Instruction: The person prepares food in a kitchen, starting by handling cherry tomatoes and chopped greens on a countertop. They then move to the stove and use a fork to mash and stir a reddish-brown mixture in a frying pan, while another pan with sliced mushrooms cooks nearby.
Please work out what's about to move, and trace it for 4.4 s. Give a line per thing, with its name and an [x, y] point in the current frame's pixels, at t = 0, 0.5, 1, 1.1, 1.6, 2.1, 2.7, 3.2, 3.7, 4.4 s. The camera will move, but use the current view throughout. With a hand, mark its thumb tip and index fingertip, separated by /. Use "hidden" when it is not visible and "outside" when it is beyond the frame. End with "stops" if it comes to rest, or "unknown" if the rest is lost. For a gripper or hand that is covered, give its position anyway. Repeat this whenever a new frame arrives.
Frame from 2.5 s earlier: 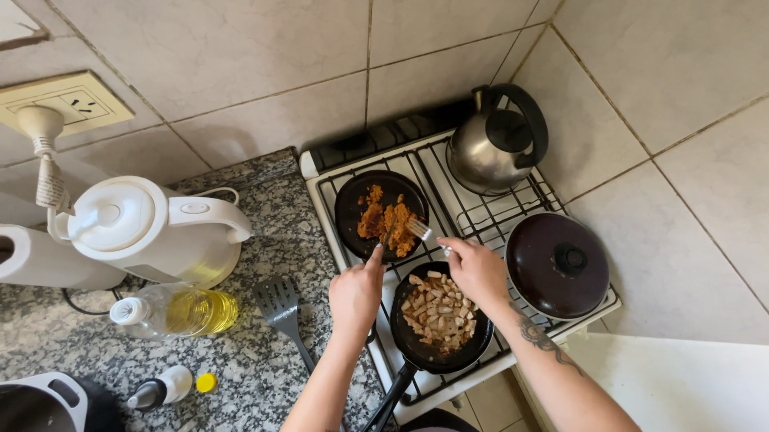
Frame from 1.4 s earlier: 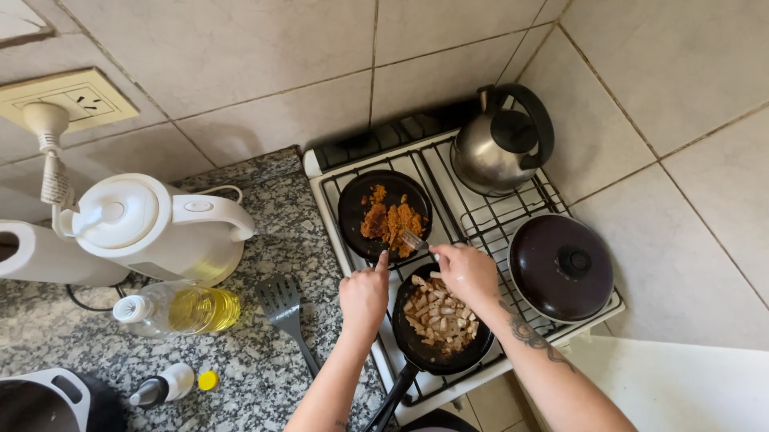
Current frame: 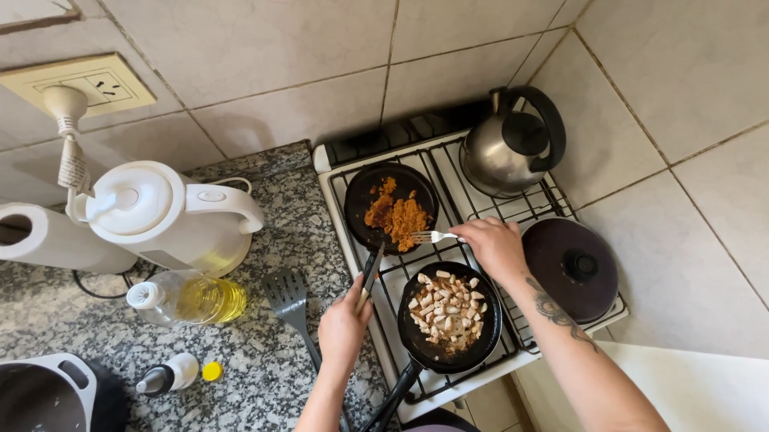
metal fork: [442, 236] [421, 230] [424, 224] [425, 227] [422, 222] [444, 203] [428, 207] [435, 206] [435, 191] [425, 236]
right hand: [462, 239]/[450, 229] [438, 234]/[427, 229] [441, 225]/[431, 222] [444, 225]/[433, 222] [441, 221]/[430, 218] [467, 204]/[453, 195] [448, 207]/[429, 203] [462, 201]/[448, 203] [457, 194]/[441, 192] [446, 235]/[431, 234]

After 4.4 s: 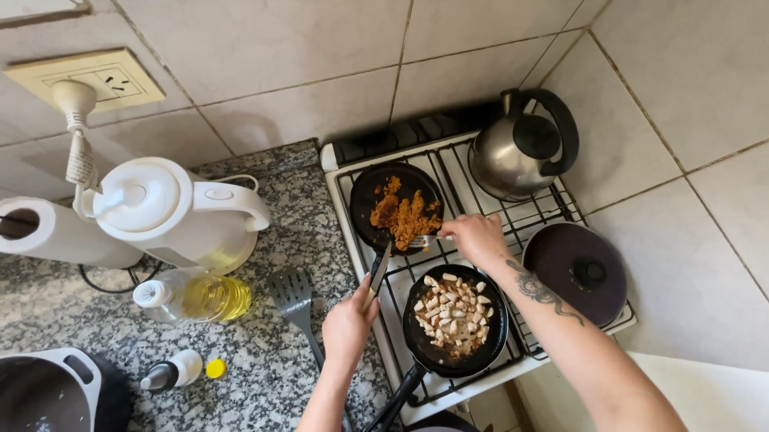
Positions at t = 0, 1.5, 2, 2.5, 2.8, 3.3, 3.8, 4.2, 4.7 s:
metal fork: [433, 239] [428, 215] [418, 211] [432, 202] [437, 213] [417, 251] [439, 228] [435, 225] [441, 241]
knife with pale handle: [380, 272] [376, 286] [374, 291] [375, 289] [376, 287] [378, 279] stops
left hand: [375, 300]/[366, 276] [371, 315]/[362, 290] [370, 319]/[360, 294] [372, 316]/[361, 291] [372, 314]/[363, 289] [375, 308]/[365, 283] stops
right hand: [454, 238]/[439, 236] [436, 210]/[430, 210] [432, 208]/[426, 210] [447, 198]/[441, 202] [452, 208]/[445, 210] [437, 253]/[427, 250] [456, 232]/[446, 227] [449, 226]/[442, 222] [460, 241]/[449, 240]

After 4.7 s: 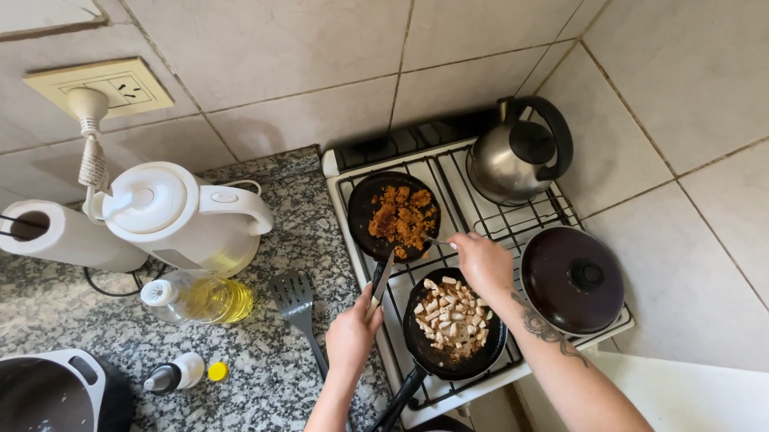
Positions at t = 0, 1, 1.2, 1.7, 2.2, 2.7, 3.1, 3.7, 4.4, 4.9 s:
metal fork: [441, 242] [440, 200] [437, 194] [424, 185] [426, 193] [421, 201] [424, 205] [442, 218] [440, 212] [440, 207]
right hand: [459, 243]/[449, 242] [468, 209]/[449, 200] [462, 212]/[448, 198] [455, 203]/[437, 187] [455, 207]/[432, 195] [445, 205]/[428, 200] [449, 213]/[430, 205] [470, 225]/[454, 218] [470, 204]/[452, 207] [463, 208]/[447, 203]

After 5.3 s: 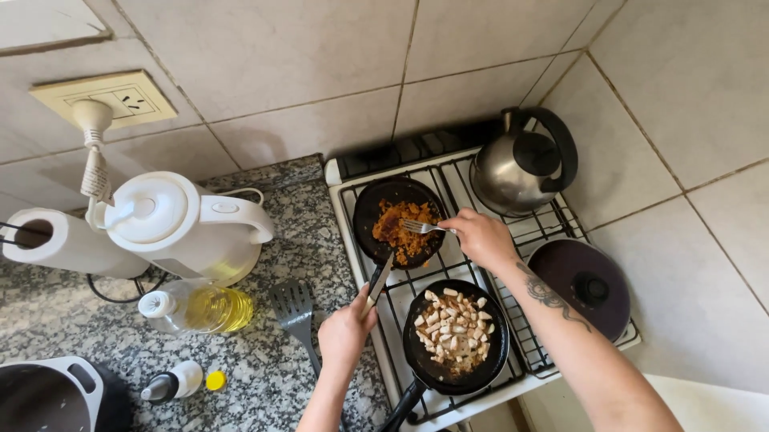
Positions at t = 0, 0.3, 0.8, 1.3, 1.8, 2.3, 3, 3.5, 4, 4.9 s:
metal fork: [431, 228] [427, 223] [430, 215] [411, 222] [412, 235] [423, 235] [423, 236] [449, 211] [433, 216] [424, 201]
right hand: [455, 233]/[440, 225] [454, 233]/[436, 224] [455, 222]/[439, 216] [437, 228]/[418, 221] [434, 242]/[420, 232] [445, 246]/[431, 236] [450, 250]/[434, 239] [479, 229]/[463, 214] [459, 229]/[444, 216] [452, 212]/[437, 202]

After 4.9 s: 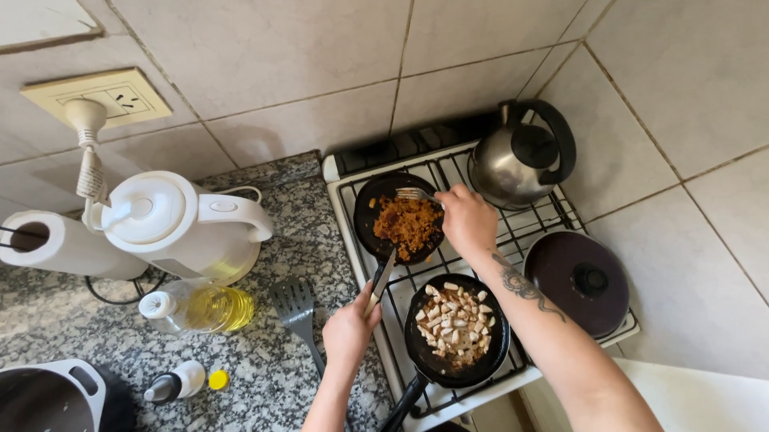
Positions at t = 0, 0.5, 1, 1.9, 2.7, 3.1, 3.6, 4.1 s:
metal fork: [424, 194] [434, 197] [423, 221] [441, 225] [401, 201] [404, 213] [421, 206] [442, 234]
right hand: [452, 205]/[438, 194] [456, 209]/[446, 197] [444, 229]/[432, 222] [463, 235]/[451, 231] [425, 186]/[410, 194] [426, 202]/[414, 204] [458, 208]/[440, 200] [486, 236]/[460, 229]

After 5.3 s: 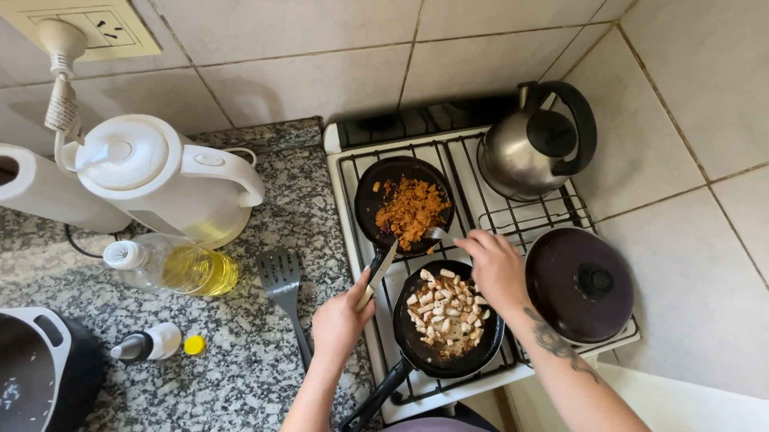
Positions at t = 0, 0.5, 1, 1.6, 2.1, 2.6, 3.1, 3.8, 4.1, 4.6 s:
metal fork: [446, 236] [447, 207] [440, 211] [434, 198] [437, 221] [431, 223] [444, 205] [462, 214] [446, 215] [450, 208]
right hand: [476, 256]/[458, 240] [473, 228]/[457, 216] [464, 231]/[451, 218] [457, 214]/[442, 203] [463, 234]/[446, 223] [456, 235]/[441, 226] [475, 226]/[454, 208] [491, 233]/[475, 222] [470, 230]/[457, 218] [481, 229]/[461, 215]

